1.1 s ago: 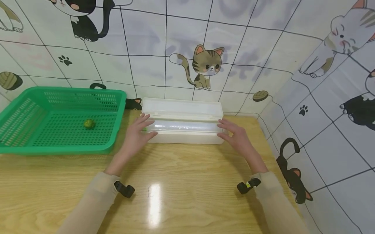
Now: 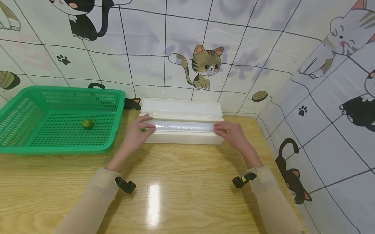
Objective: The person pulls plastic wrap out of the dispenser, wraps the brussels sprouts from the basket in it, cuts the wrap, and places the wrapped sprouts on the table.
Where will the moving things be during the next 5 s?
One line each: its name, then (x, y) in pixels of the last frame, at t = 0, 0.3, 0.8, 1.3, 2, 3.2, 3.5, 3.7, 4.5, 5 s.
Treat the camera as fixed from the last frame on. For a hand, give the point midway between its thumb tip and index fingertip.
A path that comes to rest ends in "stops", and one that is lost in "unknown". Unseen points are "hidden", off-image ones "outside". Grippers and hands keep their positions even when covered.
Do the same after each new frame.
clear plastic wrap sheet: (184, 127) (184, 128) (184, 127) (184, 126) (185, 124) (184, 123) (184, 122) (184, 122) (184, 120) (186, 118)
left hand: (157, 128) (157, 129) (157, 128) (157, 127) (157, 120) (157, 118) (157, 117) (157, 118) (156, 112) (155, 108)
right hand: (217, 130) (216, 130) (216, 131) (216, 130) (217, 126) (215, 121) (215, 118) (216, 116) (220, 115) (223, 113)

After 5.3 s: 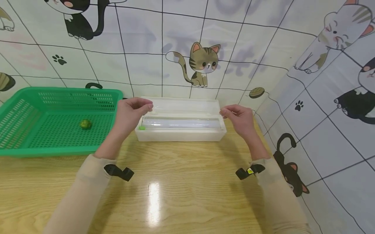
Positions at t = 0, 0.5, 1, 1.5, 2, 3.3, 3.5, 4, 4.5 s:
clear plastic wrap sheet: (185, 115) (186, 114) (186, 115) (189, 116) (189, 120) (188, 144) (188, 150) (186, 155) (184, 156)
left hand: (154, 105) (153, 102) (152, 102) (152, 105) (150, 109) (149, 164) (148, 173) (151, 182) (153, 184)
right hand: (224, 110) (229, 109) (233, 109) (240, 113) (244, 118) (246, 159) (243, 168) (233, 177) (224, 184)

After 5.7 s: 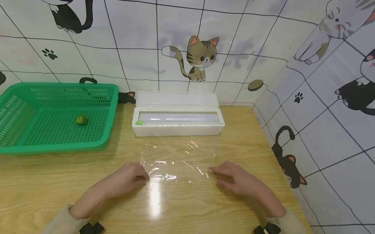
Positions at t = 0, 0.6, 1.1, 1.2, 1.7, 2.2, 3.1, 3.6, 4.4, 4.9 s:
green brussels sprout: (81, 120) (81, 120) (81, 120) (81, 120) (81, 120) (81, 120) (81, 120) (81, 121) (87, 118) (96, 102)
left hand: (150, 182) (138, 160) (92, 119) (88, 114) (78, 101) (86, 106) (84, 110) (84, 116) (89, 114) (98, 101)

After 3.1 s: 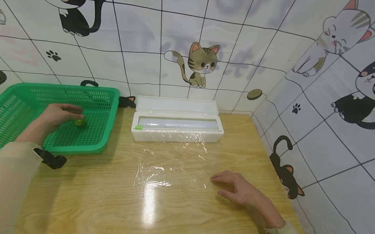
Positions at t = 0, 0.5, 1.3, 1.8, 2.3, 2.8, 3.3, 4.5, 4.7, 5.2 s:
green brussels sprout: (81, 122) (82, 123) (87, 120) (98, 105) (136, 119) (163, 147) (183, 164) (193, 170) stops
left hand: (84, 112) (83, 119) (89, 116) (99, 104) (137, 119) (166, 149) (186, 167) (188, 168) stops

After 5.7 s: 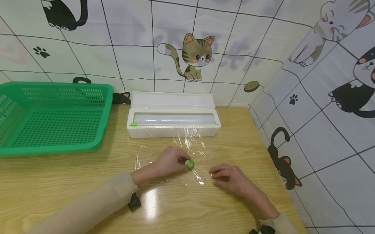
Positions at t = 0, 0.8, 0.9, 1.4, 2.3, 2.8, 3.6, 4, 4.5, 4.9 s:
green brussels sprout: (189, 165) (179, 164) stops
clear plastic wrap sheet: (182, 150) (182, 150) (182, 150) (182, 150) (182, 150) (174, 159) (177, 154) (176, 151) stops
left hand: (192, 166) (183, 166) (183, 166) (158, 169) (139, 183) (139, 183) (139, 167) (138, 160) (139, 155) (141, 158)
right hand: (215, 182) (215, 182) (216, 182) (215, 183) (216, 184) (218, 184) (219, 168) (217, 158) (216, 155) (215, 156)

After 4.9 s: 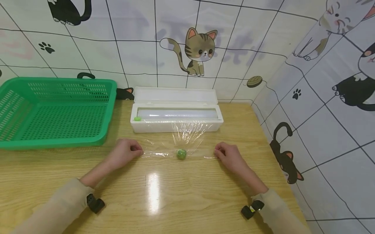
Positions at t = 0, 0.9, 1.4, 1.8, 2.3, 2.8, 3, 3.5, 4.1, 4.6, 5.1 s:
green brussels sprout: (182, 154) (182, 154) (182, 154) (182, 154) (182, 155) (180, 152) (180, 151) (179, 149) (180, 147) stops
clear plastic wrap sheet: (179, 143) (179, 144) (179, 144) (179, 144) (179, 142) (178, 139) (178, 138) (178, 137) (178, 135) stops
left hand: (144, 153) (140, 149) (153, 148) (174, 158) (179, 158) (178, 154) (178, 153) (178, 150) (180, 150) (179, 148) (178, 146)
right hand: (217, 151) (221, 149) (209, 149) (195, 158) (189, 160) (187, 155) (187, 154) (184, 150) (184, 147) (185, 145) (182, 148)

